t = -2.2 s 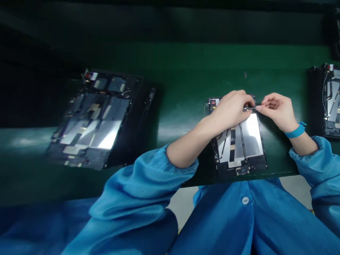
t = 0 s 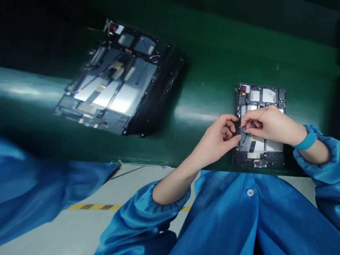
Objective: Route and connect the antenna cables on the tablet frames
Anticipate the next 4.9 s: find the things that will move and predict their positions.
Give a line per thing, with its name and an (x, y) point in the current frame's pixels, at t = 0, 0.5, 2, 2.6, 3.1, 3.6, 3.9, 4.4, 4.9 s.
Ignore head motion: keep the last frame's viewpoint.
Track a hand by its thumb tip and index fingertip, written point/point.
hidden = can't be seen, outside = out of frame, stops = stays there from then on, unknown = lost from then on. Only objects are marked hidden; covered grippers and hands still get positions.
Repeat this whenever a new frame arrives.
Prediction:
black tablet frame with silver panel: (260, 127) (258, 128) (252, 130) (253, 130) (255, 130) (255, 130) (258, 127) (244, 113) (110, 76)
left hand: (240, 136)/(237, 122) (237, 136)/(234, 128) (236, 120)/(229, 117) (237, 119)/(228, 115) (237, 112)/(228, 102) (240, 105)/(229, 99) (240, 100)/(232, 100) (225, 103)/(220, 77) (60, 17)/(42, 1)
right hand: (248, 129)/(242, 130) (242, 113)/(237, 117) (240, 106)/(233, 106) (240, 106)/(235, 107) (244, 99)/(241, 94) (247, 100)/(243, 96) (261, 94)/(258, 86) (265, 115)/(270, 92) (303, 57)/(318, 47)

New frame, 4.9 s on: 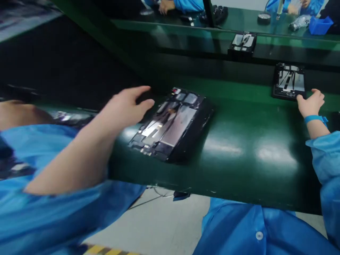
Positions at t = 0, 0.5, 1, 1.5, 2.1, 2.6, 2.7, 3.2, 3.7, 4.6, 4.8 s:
black tablet frame with silver panel: (290, 81) (283, 76) (261, 126) (266, 162) (270, 165) (265, 160) (265, 159) (263, 157) (265, 156) stops
left hand: (162, 102)/(156, 96) (228, 170)/(230, 161) (236, 145)/(234, 139) (250, 160)/(243, 147) (247, 149)/(246, 150) (245, 144)/(245, 142) (246, 142)/(246, 141) (249, 143)/(247, 140) (249, 144)/(246, 140) (248, 141)/(248, 141) (247, 137)/(246, 141)
right hand: (297, 98)/(307, 91) (282, 86)/(287, 86) (274, 131)/(274, 126) (280, 151)/(292, 151) (261, 125)/(260, 126) (268, 142)/(269, 143) (267, 138)/(268, 140) (267, 147)/(268, 151) stops

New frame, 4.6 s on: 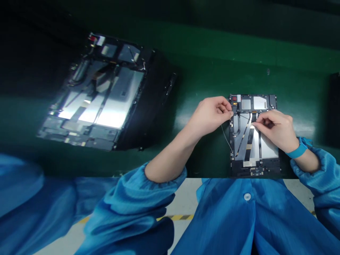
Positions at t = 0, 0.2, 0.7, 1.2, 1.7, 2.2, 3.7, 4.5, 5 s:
left hand: (232, 115)/(231, 114) (230, 110)/(230, 115) (231, 107)/(228, 115) (245, 123)/(243, 115) (253, 122)/(251, 113) (261, 112)/(261, 110) (265, 107)/(263, 110) (225, 112)/(230, 108) (229, 141)/(241, 135)
right hand: (255, 122)/(257, 126) (255, 123)/(256, 124) (256, 124)/(259, 126) (266, 110)/(261, 108) (269, 117)/(273, 115) (272, 114)/(275, 112) (270, 112)/(274, 104) (281, 101)/(286, 96) (238, 142)/(238, 146)

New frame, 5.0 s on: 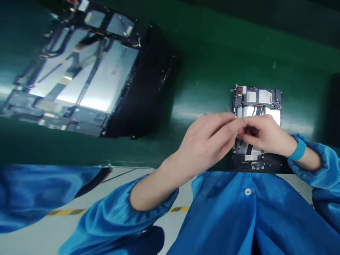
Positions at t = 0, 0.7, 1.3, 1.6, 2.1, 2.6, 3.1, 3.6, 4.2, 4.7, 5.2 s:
black tablet frame with silver panel: (258, 129) (257, 129) (255, 130) (254, 130) (254, 130) (250, 129) (251, 131) (255, 129) (219, 105) (88, 74) (88, 74)
left hand: (232, 134)/(245, 128) (235, 144)/(232, 125) (234, 133)/(226, 126) (234, 131)/(222, 126) (233, 125)/(224, 119) (230, 123)/(222, 113) (236, 108)/(222, 100) (233, 100)/(226, 98) (190, 91)/(185, 57) (60, 39)/(50, 17) (210, 136)/(213, 133)
right hand: (240, 136)/(240, 140) (239, 127)/(237, 132) (235, 117)/(232, 124) (234, 118)/(230, 123) (236, 107)/(232, 111) (234, 103)/(230, 106) (240, 100)/(233, 97) (259, 94)/(257, 86) (253, 112)/(260, 83) (321, 54)/(321, 55) (338, 39)/(328, 43)

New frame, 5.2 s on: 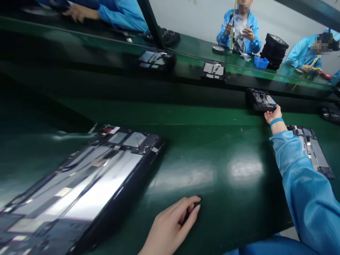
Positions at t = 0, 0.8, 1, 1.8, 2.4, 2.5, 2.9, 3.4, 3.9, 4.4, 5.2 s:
black tablet frame with silver panel: (262, 100) (241, 184) (238, 191) (244, 191) (241, 192) (241, 192) (242, 191) (242, 188) (243, 188) (245, 190) (247, 186)
left hand: (199, 208)/(201, 203) (208, 180)/(208, 170) (215, 177)/(214, 165) (217, 166)/(216, 171) (202, 185)/(198, 172) (211, 180)/(211, 166) (219, 174)/(218, 171) (220, 173)/(217, 171) (218, 166)/(218, 171) (218, 165)/(219, 170) (240, 174)/(236, 172)
right hand: (276, 106)/(272, 108) (269, 204)/(266, 190) (258, 168)/(263, 167) (228, 150)/(225, 151) (234, 151)/(230, 154) (237, 156)/(234, 157) (238, 165)/(233, 166) (240, 174)/(236, 177) (242, 174)/(237, 174) (248, 158)/(247, 158) (255, 163)/(254, 161)

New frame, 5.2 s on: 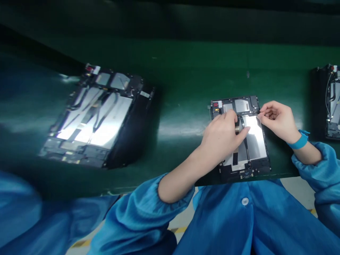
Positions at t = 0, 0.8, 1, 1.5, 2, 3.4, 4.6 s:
left hand: (241, 127)/(236, 125) (248, 112)/(250, 116) (249, 112)/(250, 115) (255, 110)/(255, 113) (250, 107)/(250, 112) (214, 127)/(216, 131) (224, 156)/(216, 140)
right hand: (259, 117)/(259, 114) (261, 116)/(265, 111) (262, 116)/(267, 110) (258, 107)/(263, 102) (254, 113)/(259, 104) (223, 140)/(223, 136) (232, 144)/(230, 148)

